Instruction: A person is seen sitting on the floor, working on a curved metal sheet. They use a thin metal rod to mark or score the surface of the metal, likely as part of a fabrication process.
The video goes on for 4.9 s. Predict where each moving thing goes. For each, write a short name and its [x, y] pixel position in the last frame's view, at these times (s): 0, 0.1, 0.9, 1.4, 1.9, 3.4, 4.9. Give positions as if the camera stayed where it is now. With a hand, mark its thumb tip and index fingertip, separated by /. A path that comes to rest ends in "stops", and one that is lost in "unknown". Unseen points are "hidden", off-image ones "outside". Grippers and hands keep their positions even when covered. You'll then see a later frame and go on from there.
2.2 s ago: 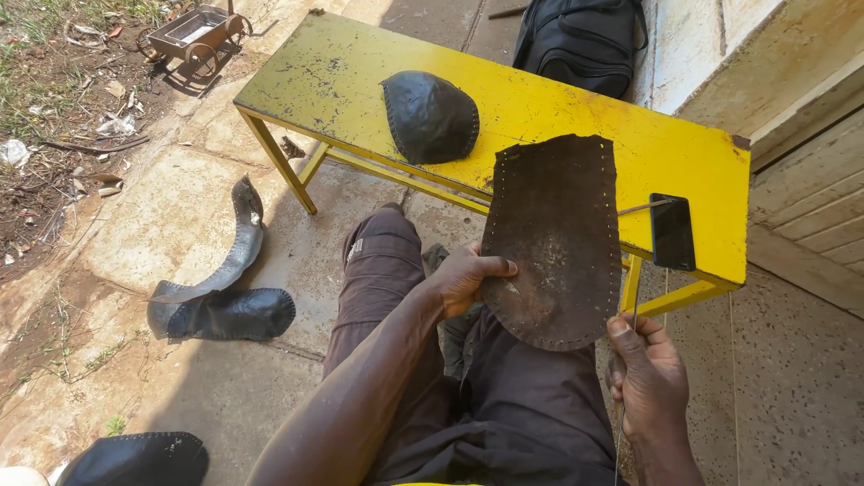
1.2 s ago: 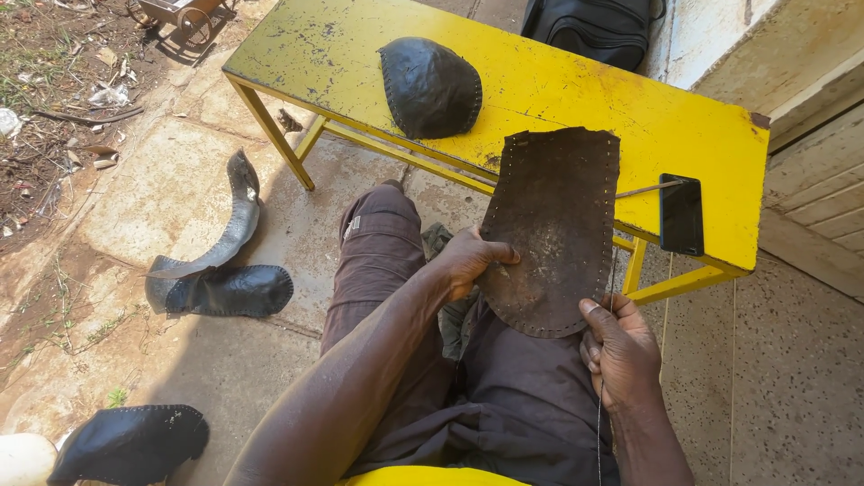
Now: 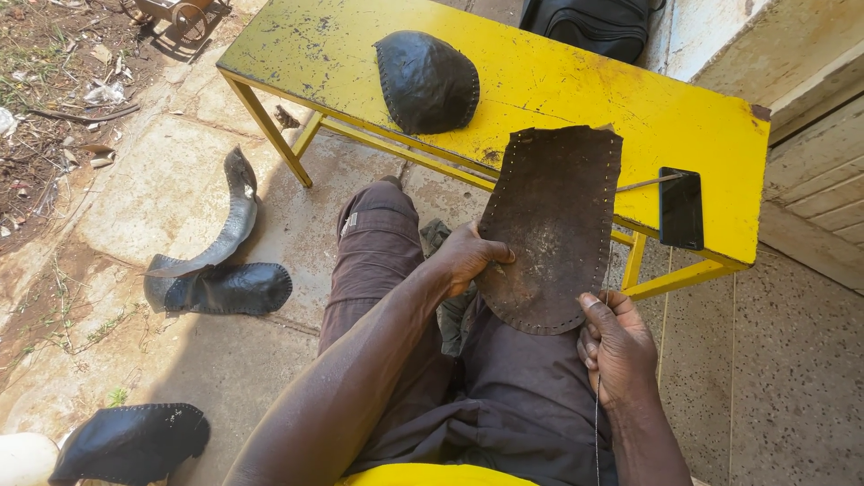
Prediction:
curved brown sheet with punched edge holes: [553, 228] [554, 227] [582, 215] [572, 216] [558, 209] [548, 203] [565, 204]
long thin metal hacksaw blade: [599, 371] [600, 372] [603, 377] [604, 387] [577, 379] [559, 380] [565, 377]
left hand: [509, 257]/[512, 232] [510, 257]/[512, 231] [528, 260]/[524, 236] [525, 265]/[523, 247] [520, 266]/[516, 237] [524, 261]/[522, 255] [532, 261]/[531, 250]
right hand: [591, 304]/[598, 298] [601, 299]/[599, 295] [591, 296]/[603, 297] [617, 301]/[603, 289] [564, 326]/[573, 291] [553, 322]/[552, 294] [558, 310]/[556, 282]

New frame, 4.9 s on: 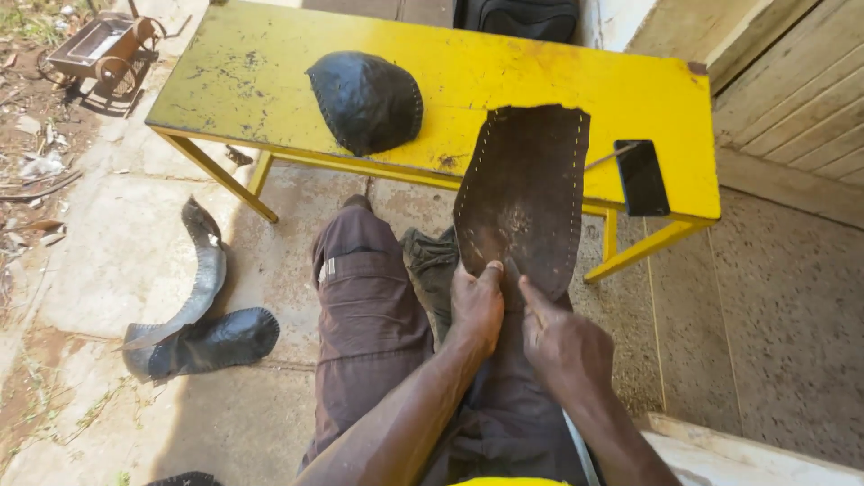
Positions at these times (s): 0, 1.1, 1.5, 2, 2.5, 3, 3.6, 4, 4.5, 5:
curved brown sheet with punched edge holes: [522, 203] [512, 201] [511, 199] [506, 199] [532, 204] [536, 232] [529, 234] [526, 230] [530, 231] [535, 229]
long thin metal hacksaw blade: [556, 378] [540, 367] [548, 374] [574, 343] [562, 371] [588, 354] [559, 350] [555, 364] [564, 351] [564, 376]
left hand: [501, 267]/[499, 254] [492, 271]/[492, 257] [485, 258]/[483, 252] [483, 244]/[477, 242] [528, 276]/[488, 226] [465, 260]/[470, 253] [475, 253]/[474, 262] [477, 253]/[481, 266] [483, 254]/[493, 265] [479, 261]/[494, 281]
right hand: [536, 312]/[529, 282] [520, 305]/[512, 274] [523, 318]/[511, 288] [560, 286]/[561, 248] [537, 297]/[530, 271] [557, 282]/[550, 253] [534, 275]/[530, 257] [528, 275]/[530, 268] [526, 275]/[542, 279] [532, 306]/[526, 298]

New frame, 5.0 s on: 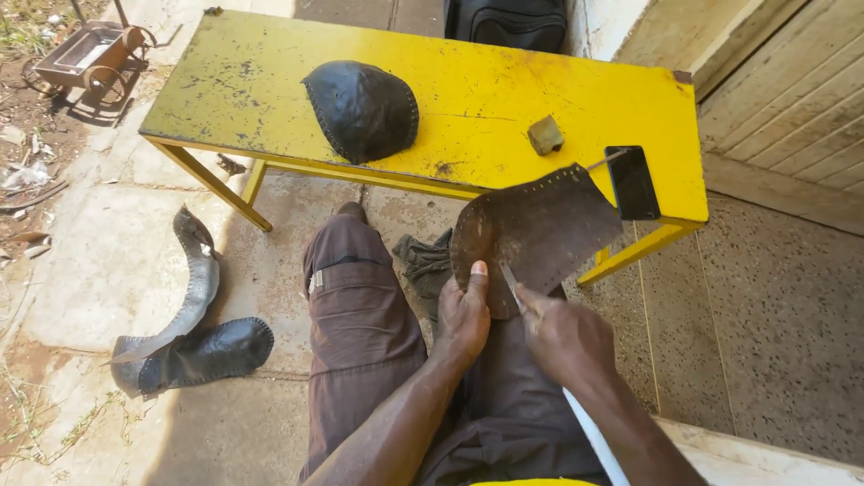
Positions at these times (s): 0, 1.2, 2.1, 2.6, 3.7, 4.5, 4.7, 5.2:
curved brown sheet with punched edge holes: [531, 236] [533, 241] [535, 241] [538, 241] [545, 241] [544, 234] [543, 237] [503, 214]
long thin metal hacksaw blade: [562, 381] [546, 365] [538, 383] [565, 383] [559, 402] [549, 399] [559, 364] [638, 327]
left hand: [476, 269]/[491, 288] [481, 269]/[495, 291] [482, 270]/[499, 287] [487, 273]/[494, 284] [499, 280]/[506, 278] [495, 270]/[506, 274] [496, 268]/[503, 272] [459, 255]/[458, 250]
right hand: [529, 312]/[523, 304] [516, 290]/[514, 278] [509, 297]/[505, 276] [537, 305]/[531, 284] [539, 332]/[539, 307] [523, 314]/[515, 296] [534, 288]/[527, 273] [629, 258]/[628, 245]

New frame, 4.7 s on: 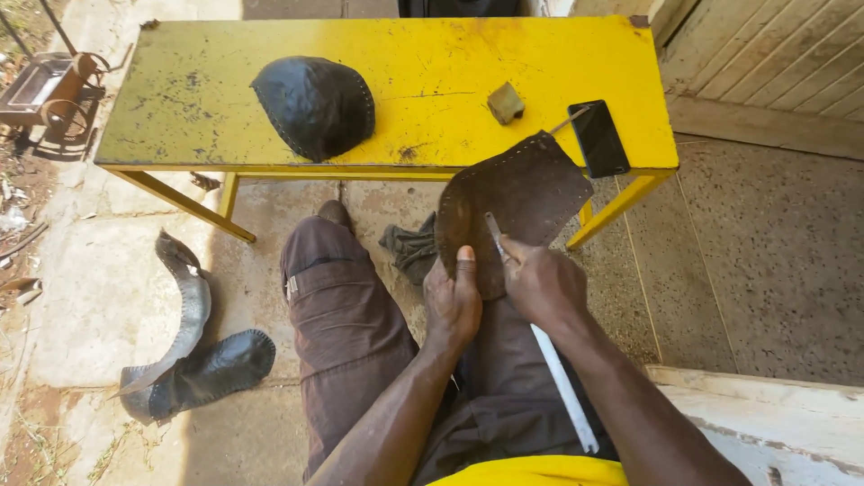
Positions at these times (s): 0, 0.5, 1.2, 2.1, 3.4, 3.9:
curved brown sheet with punched edge holes: [509, 209] [467, 191] [469, 192] [481, 199] [427, 156] [475, 212]
long thin metal hacksaw blade: [540, 333] [613, 287] [627, 153] [618, 326] [602, 334] [629, 330]
left hand: [464, 246]/[474, 249] [427, 238]/[429, 233] [428, 239]/[449, 245] [438, 240]/[451, 235] [412, 200]/[425, 160] [396, 240]/[400, 225]
right hand: [508, 261]/[501, 247] [597, 219]/[596, 206] [581, 144]/[632, 96] [596, 289]/[574, 280] [572, 312]/[569, 294] [606, 313]/[604, 288]

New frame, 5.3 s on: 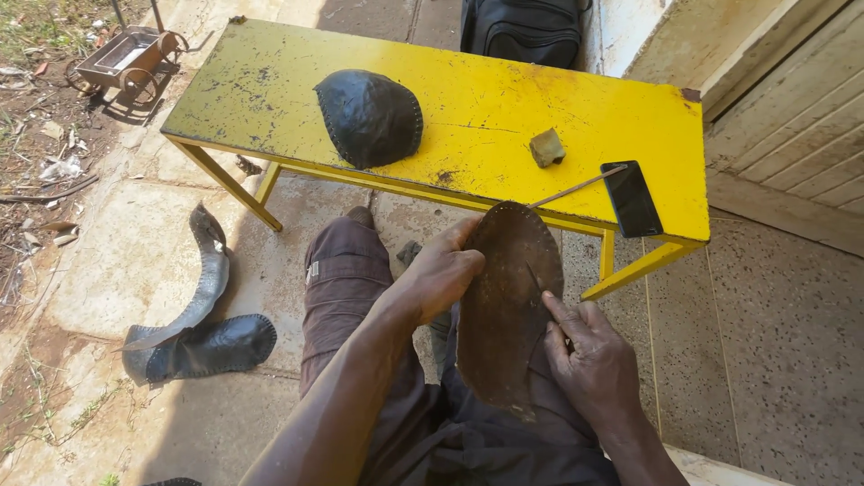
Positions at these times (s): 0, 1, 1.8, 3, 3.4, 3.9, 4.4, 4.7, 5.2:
curved brown sheet with punched edge holes: [508, 308] [498, 337] [515, 359] [548, 282] [522, 243] [516, 225] [527, 240] [537, 279] [545, 263]
long thin metal hacksaw blade: [583, 362] [567, 368] [560, 363] [586, 366] [613, 381] [597, 363] [606, 340] [608, 352] [544, 398]
left hand: [471, 264]/[499, 220] [492, 253]/[490, 256] [494, 257]/[505, 272] [528, 288]/[537, 268] [486, 263]/[492, 242] [478, 259]/[469, 245] [494, 260]/[496, 251] [485, 292]/[499, 256] [511, 353]/[521, 241]
right hand: [556, 332]/[551, 296] [539, 322]/[534, 288] [534, 329]/[527, 287] [558, 336]/[563, 294] [591, 355]/[583, 317] [570, 335]/[567, 298] [586, 317]/[572, 291] [581, 323]/[568, 297] [526, 328]/[520, 304]

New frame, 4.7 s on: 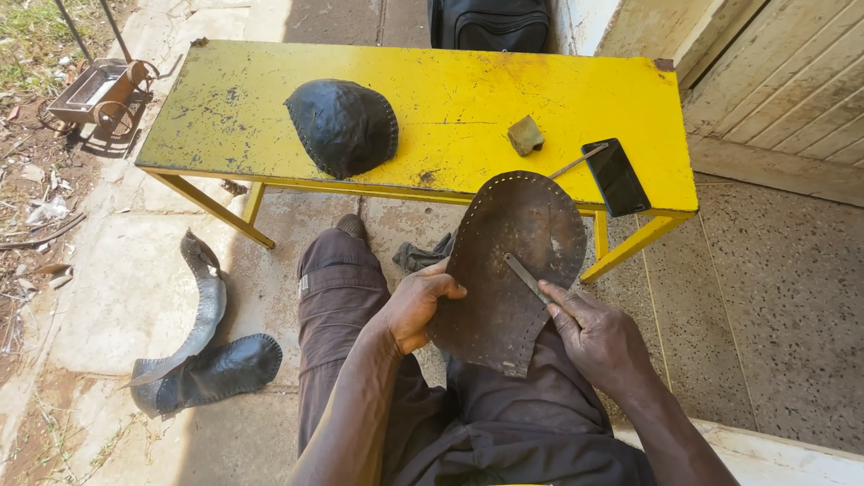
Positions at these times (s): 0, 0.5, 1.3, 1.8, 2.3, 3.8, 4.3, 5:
curved brown sheet with punched edge holes: [508, 273] [506, 258] [458, 236] [489, 244] [484, 231] [474, 236] stops
long thin metal hacksaw blade: [585, 335] [525, 390] [532, 363] [557, 359] [567, 355] [564, 359] [565, 362] [554, 360]
left hand: [459, 293]/[468, 255] [480, 353]/[480, 240] [431, 273]/[434, 268] [474, 285]/[464, 261] [460, 278]/[452, 248] [451, 279]/[447, 266] stops
right hand: [555, 310]/[540, 286] [499, 324]/[491, 301] [510, 331]/[504, 281] [531, 337]/[518, 297] [546, 342]/[530, 304] [551, 355]/[528, 312] [548, 369]/[531, 321] [538, 361]/[522, 312]

